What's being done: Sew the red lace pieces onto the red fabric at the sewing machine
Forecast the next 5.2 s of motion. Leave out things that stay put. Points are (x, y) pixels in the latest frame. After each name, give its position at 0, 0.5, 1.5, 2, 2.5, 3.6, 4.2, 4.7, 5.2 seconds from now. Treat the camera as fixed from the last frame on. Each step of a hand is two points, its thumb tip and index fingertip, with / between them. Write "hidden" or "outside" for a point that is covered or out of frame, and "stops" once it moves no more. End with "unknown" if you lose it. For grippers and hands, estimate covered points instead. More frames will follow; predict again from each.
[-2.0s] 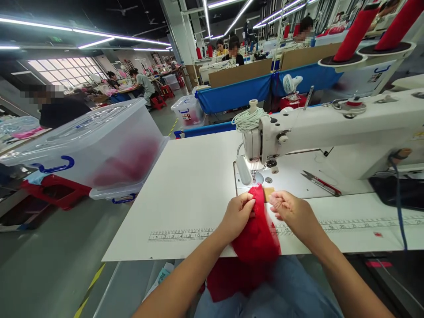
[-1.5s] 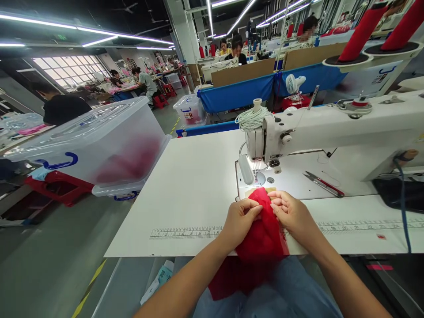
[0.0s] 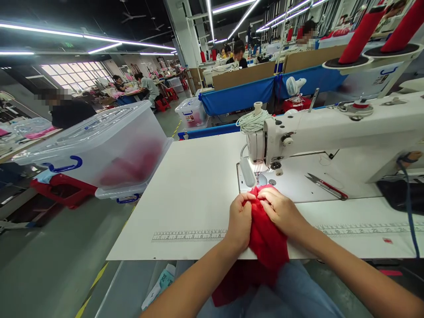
red lace and fabric piece: (266, 230) (272, 223) (275, 222) (274, 223) (273, 222) (272, 223) (272, 221) stops
left hand: (248, 203)/(256, 199) (256, 195)/(258, 198) (273, 213)/(258, 197) (267, 211)/(258, 191) (265, 209)/(257, 189) (263, 210)/(258, 188) (262, 210)/(259, 187) (270, 214)/(259, 196) (265, 213)/(259, 191)
right hand: (265, 199)/(257, 202) (271, 196)/(258, 193) (271, 195)/(260, 191) (270, 191)/(260, 187) (270, 188)/(261, 184) (271, 190)/(260, 183) (273, 189)/(260, 183) (276, 193)/(264, 195) (278, 185)/(267, 186)

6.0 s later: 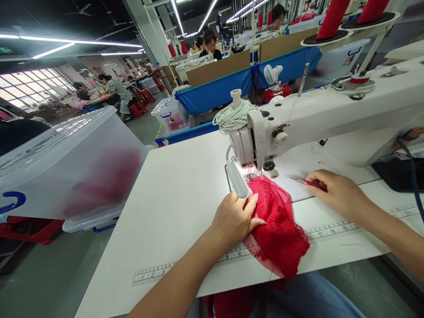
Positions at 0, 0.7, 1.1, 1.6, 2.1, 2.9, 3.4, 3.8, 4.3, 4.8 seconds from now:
red-handled thread snips: (314, 184) (262, 181) (261, 180) (292, 174) (310, 179) stops
left hand: (265, 222)/(255, 195) (266, 224)/(254, 196) (267, 225)/(255, 196) (264, 223)/(255, 195) (267, 225)/(254, 196) (265, 226)/(255, 194) (269, 229)/(256, 197) (268, 227)/(256, 197) (271, 231)/(255, 197) (265, 222)/(254, 190)
right hand: (306, 183)/(310, 189) (267, 182)/(266, 186) (266, 182)/(265, 184) (299, 179)/(299, 179) (270, 199)/(258, 204) (279, 197)/(265, 202) (274, 199)/(258, 201) (278, 195)/(263, 202) (277, 194)/(262, 200) (276, 188)/(262, 194)

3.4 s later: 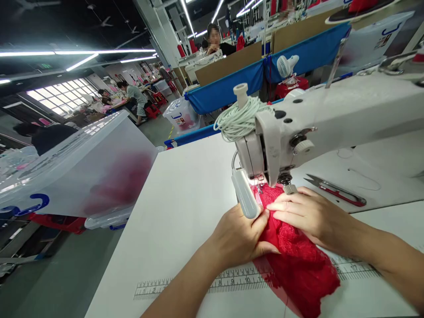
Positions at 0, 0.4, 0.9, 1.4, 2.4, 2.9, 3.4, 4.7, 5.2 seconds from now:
red lace and fabric piece: (294, 254) (295, 253) (295, 251) (291, 246) (291, 241) (289, 241) (289, 234) (290, 209) (287, 228)
left hand: (285, 256)/(268, 210) (283, 252)/(268, 210) (287, 260)/(266, 209) (280, 245)/(266, 201) (269, 233)/(265, 204) (276, 265)/(268, 240) (257, 230)/(267, 234) (261, 211)/(259, 220) (262, 220)/(267, 216)
right hand: (290, 215)/(270, 216) (296, 210)/(277, 217) (295, 209)/(276, 215) (293, 202)/(275, 208) (292, 202)/(273, 205) (311, 223)/(294, 227) (291, 213)/(302, 226) unknown

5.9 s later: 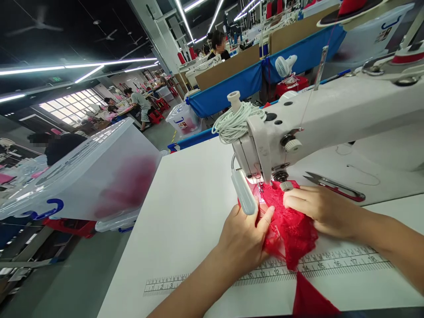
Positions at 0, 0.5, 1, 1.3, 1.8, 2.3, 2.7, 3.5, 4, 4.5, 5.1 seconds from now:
left hand: (277, 234)/(273, 208) (272, 229)/(270, 204) (269, 225)/(268, 204) (266, 222)/(268, 203) (264, 222)/(267, 203) (268, 221)/(266, 202) (264, 219)/(265, 210) (289, 264)/(270, 208) (284, 250)/(267, 204) (284, 242)/(268, 209) (288, 255)/(269, 208)
right hand: (304, 206)/(303, 220) (306, 204)/(298, 215) (308, 202)/(298, 214) (306, 204)/(294, 213) (305, 202)/(296, 213) (305, 200)/(295, 212) (291, 200)/(282, 209) (289, 198)/(292, 212) (290, 194)/(293, 209) (290, 198)/(281, 207) (288, 195)/(293, 210)

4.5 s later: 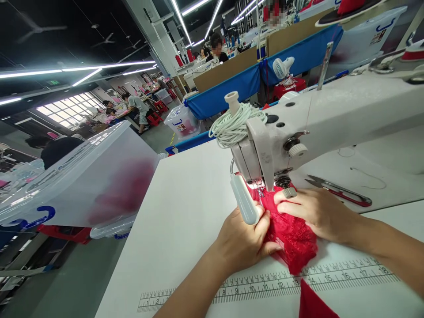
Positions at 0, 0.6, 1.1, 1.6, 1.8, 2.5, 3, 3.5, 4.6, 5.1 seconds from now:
red lace and fabric piece: (287, 230) (290, 226) (289, 225) (287, 222) (287, 223) (292, 220) (283, 206) (292, 199) (288, 218) (286, 225)
left hand: (288, 252)/(269, 214) (293, 267)/(270, 213) (292, 259)/(272, 213) (287, 253)/(270, 209) (289, 257)/(270, 211) (270, 230)/(268, 225) (252, 199)/(253, 208) (266, 200)/(265, 204) (260, 216)/(267, 221) (295, 263)/(272, 214)
right hand: (293, 203)/(283, 213) (291, 200)/(296, 216) (290, 200)/(296, 215) (290, 201)/(288, 212) (310, 197)/(294, 203) (320, 208)/(293, 211) (286, 191)/(289, 196) (302, 178)/(300, 182) (300, 207)/(280, 212) (292, 208)/(286, 218)

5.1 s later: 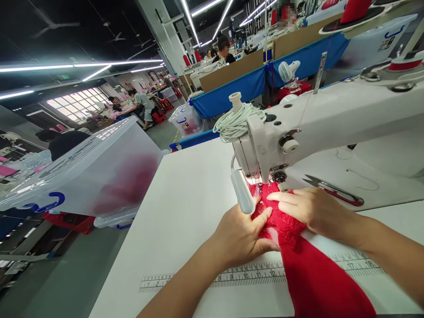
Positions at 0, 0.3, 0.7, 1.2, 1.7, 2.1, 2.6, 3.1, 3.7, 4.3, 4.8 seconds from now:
red lace and fabric piece: (281, 219) (279, 219) (279, 219) (278, 219) (277, 215) (276, 214) (278, 216) (279, 215) (277, 213) (276, 213) (274, 199)
left hand: (286, 253)/(268, 210) (288, 258)/(267, 209) (286, 256)/(268, 210) (282, 250)/(267, 209) (277, 242)/(265, 206) (278, 241)/(263, 204) (284, 247)/(266, 205) (286, 250)/(267, 207) (278, 242)/(265, 203) (255, 214)/(264, 215) (258, 207)/(262, 203)
right hand: (287, 204)/(281, 213) (294, 205)/(286, 215) (297, 205)/(286, 215) (296, 209)/(288, 217) (294, 205)/(285, 212) (289, 203)/(281, 210) (292, 201)/(284, 212) (291, 199)/(291, 214) (288, 197)/(289, 210) (284, 212)/(270, 205) (279, 191)/(292, 208)

